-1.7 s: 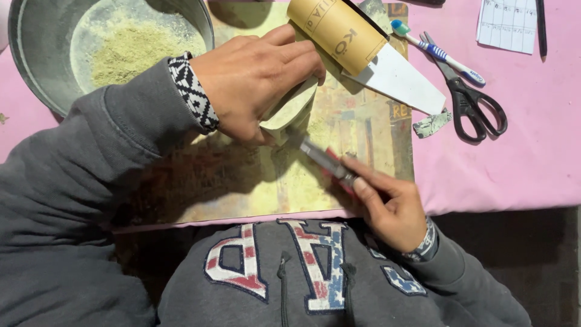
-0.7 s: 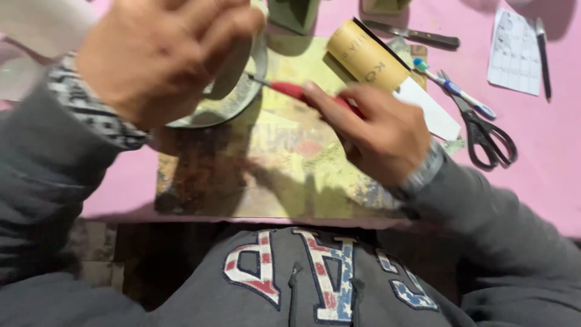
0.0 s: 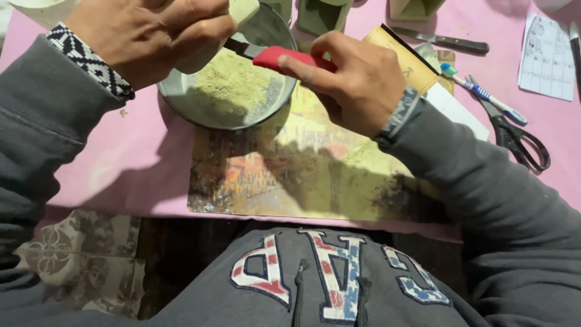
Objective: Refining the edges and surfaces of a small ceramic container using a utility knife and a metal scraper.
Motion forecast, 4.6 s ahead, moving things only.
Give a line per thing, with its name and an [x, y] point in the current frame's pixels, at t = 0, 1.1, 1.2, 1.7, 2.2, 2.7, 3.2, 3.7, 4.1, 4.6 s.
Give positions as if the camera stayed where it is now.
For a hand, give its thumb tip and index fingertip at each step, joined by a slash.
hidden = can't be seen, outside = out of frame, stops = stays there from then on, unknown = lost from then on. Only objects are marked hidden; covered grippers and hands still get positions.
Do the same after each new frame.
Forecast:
pale green square ceramic container: [222, 23] [233, 31] [227, 34] [258, 91] [301, 138] [306, 157] [317, 166] [326, 170] stops
red utility knife: [283, 60] [310, 75] [351, 78] [453, 158] [438, 189] [423, 171] [420, 159] [411, 146] [410, 151] [411, 172]
left hand: [196, 35]/[232, 18] [204, 29]/[231, 10] [207, 55]/[220, 1] [243, 128]/[247, 38] [287, 185]/[295, 97] [301, 198]/[291, 122] [318, 217]/[316, 119] [325, 204]/[325, 134] stops
right hand: [318, 67]/[285, 55] [340, 92]/[307, 74] [379, 103]/[361, 71] [469, 177]/[462, 149] [460, 202]/[438, 180] [423, 193]/[419, 163] [431, 184]/[425, 144] [428, 166]/[402, 127] [421, 176]/[384, 147] [418, 200]/[380, 164]

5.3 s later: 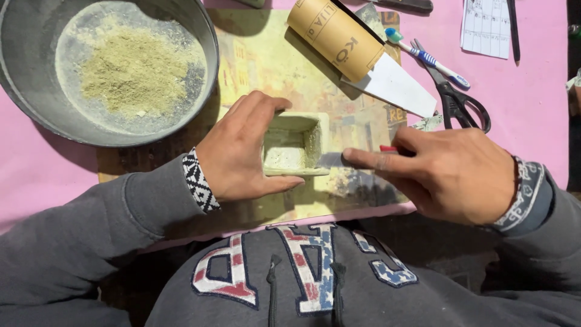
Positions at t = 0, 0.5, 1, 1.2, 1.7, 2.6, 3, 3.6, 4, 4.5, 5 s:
pale green square ceramic container: [294, 144] [288, 144] [298, 145] [299, 146] [308, 147] [308, 147] [309, 147] [308, 148] [312, 150] stops
red utility knife: [377, 155] [380, 158] [394, 150] [392, 151] [392, 147] [395, 149] [385, 166] [385, 150] [382, 154] [378, 165] [380, 151]
left hand: [296, 180]/[285, 105] [279, 186]/[276, 93] [303, 190]/[269, 125] [312, 198]/[268, 126] [310, 204]/[274, 125] [311, 200]/[277, 123] [310, 200]/[277, 123] [309, 202]/[280, 124] stops
right hand: [382, 176]/[344, 145] [392, 180]/[350, 148] [397, 176]/[371, 139] [394, 179]/[365, 141] [388, 171]/[364, 136] [393, 175]/[360, 134] [387, 190]/[352, 152] [395, 176]/[350, 142] [384, 181]/[345, 145] [386, 182]/[346, 153] [387, 179]/[345, 144]

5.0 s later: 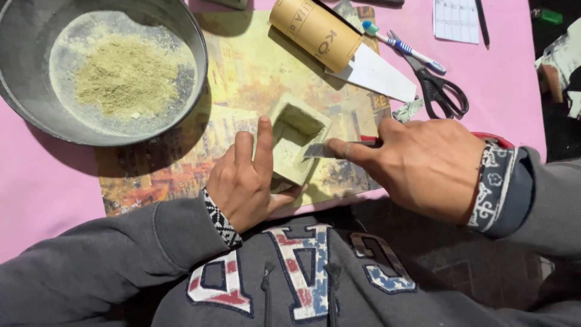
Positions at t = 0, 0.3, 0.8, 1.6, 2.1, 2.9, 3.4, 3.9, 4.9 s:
pale green square ceramic container: [296, 141] [296, 142] [299, 144] [299, 143] [298, 141] [295, 141] [282, 158] [276, 148] [253, 117]
red utility knife: [363, 144] [366, 139] [360, 162] [362, 164] [336, 179] [362, 152] [373, 125] [374, 131] [322, 186]
left hand: [296, 196]/[263, 117] [298, 193]/[264, 117] [300, 189]/[267, 117] [298, 192]/[267, 114] [299, 189]/[267, 113] [284, 188]/[264, 99] [262, 187]/[270, 114] [241, 172]/[280, 100] [242, 155]/[220, 58]
right hand: [372, 171]/[328, 137] [371, 168]/[330, 139] [373, 188]/[325, 149] [368, 191]/[328, 154] [356, 205]/[325, 162] [380, 173]/[345, 128] [398, 138]/[365, 114] [379, 148]/[363, 122] [327, 193]/[317, 172]

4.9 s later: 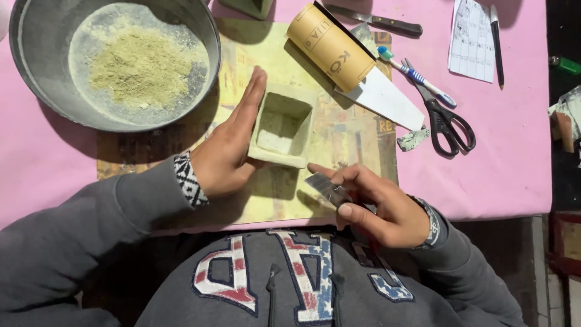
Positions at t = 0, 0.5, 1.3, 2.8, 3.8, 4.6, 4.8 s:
pale green square ceramic container: [281, 127] [278, 119] [281, 124] [302, 138] [272, 131] [274, 127] [276, 127]
red utility knife: [340, 197] [323, 186] [380, 160] [317, 165] [296, 126] [289, 143] [291, 128]
left hand: [266, 161]/[261, 72] [291, 167]/[246, 85] [272, 175]/[283, 64] [283, 178]/[321, 97] [254, 174]/[293, 85] [263, 165]/[290, 83] [261, 166]/[291, 83]
right hand: [344, 205]/[336, 183] [327, 199]/[314, 177] [373, 161]/[376, 165] [318, 163]/[331, 172] [302, 130]/[315, 138] [287, 143]/[305, 145] [288, 129]/[305, 133]

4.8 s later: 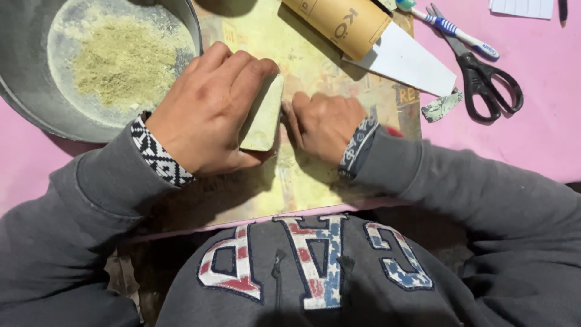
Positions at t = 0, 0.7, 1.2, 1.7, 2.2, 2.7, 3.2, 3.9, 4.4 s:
pale green square ceramic container: [262, 115] [263, 117] [264, 119] [264, 123] [263, 118] [234, 104] [92, 1] [96, 22] [134, 7]
red utility knife: [286, 114] [387, 138] [387, 129] [383, 142] [382, 141] [275, 87] [333, 30] [355, 35] [309, 36]
left hand: [254, 157]/[270, 65] [256, 156]/[270, 68] [255, 158]/[272, 69] [258, 158]/[272, 71] [256, 158]/[273, 68] [234, 149]/[218, 36] [138, 67]/[152, 35] [86, 75]/outside [116, 15]/outside
right hand: [283, 115]/[302, 117] [280, 123]/[300, 121] [279, 129]/[294, 125] [278, 127]/[295, 126] [279, 138]/[293, 134] [277, 99]/[304, 95] [238, 50]/[226, 28] [236, 46]/[235, 27] [211, 37]/[214, 30]

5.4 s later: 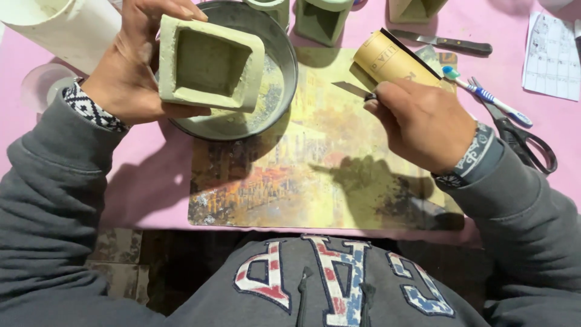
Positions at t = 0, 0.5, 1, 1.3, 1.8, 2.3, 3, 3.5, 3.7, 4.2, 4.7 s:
pale green square ceramic container: [211, 65] [249, 102] [323, 142] [318, 143] [323, 147] [322, 157] stops
red utility knife: [370, 96] [373, 118] [346, 134] [337, 132] [336, 143] [338, 176] [340, 145] [341, 158] [339, 167] [339, 164] [339, 170]
left hand: [213, 113]/[186, 11] [239, 155]/[242, 52] [313, 177]/[332, 103] [312, 173]/[322, 99] [319, 173]/[328, 105] [307, 189]/[332, 113] [310, 189]/[333, 113] [310, 193]/[333, 116] stops
right hand: [369, 107]/[385, 105] [377, 128]/[385, 136] [351, 135]/[363, 140] [344, 135]/[362, 140] [343, 144]/[363, 146] [345, 175]/[363, 179] [344, 153]/[364, 156] [344, 163]/[363, 165] [347, 164]/[364, 167] [343, 171]/[361, 171] [343, 177]/[360, 177]

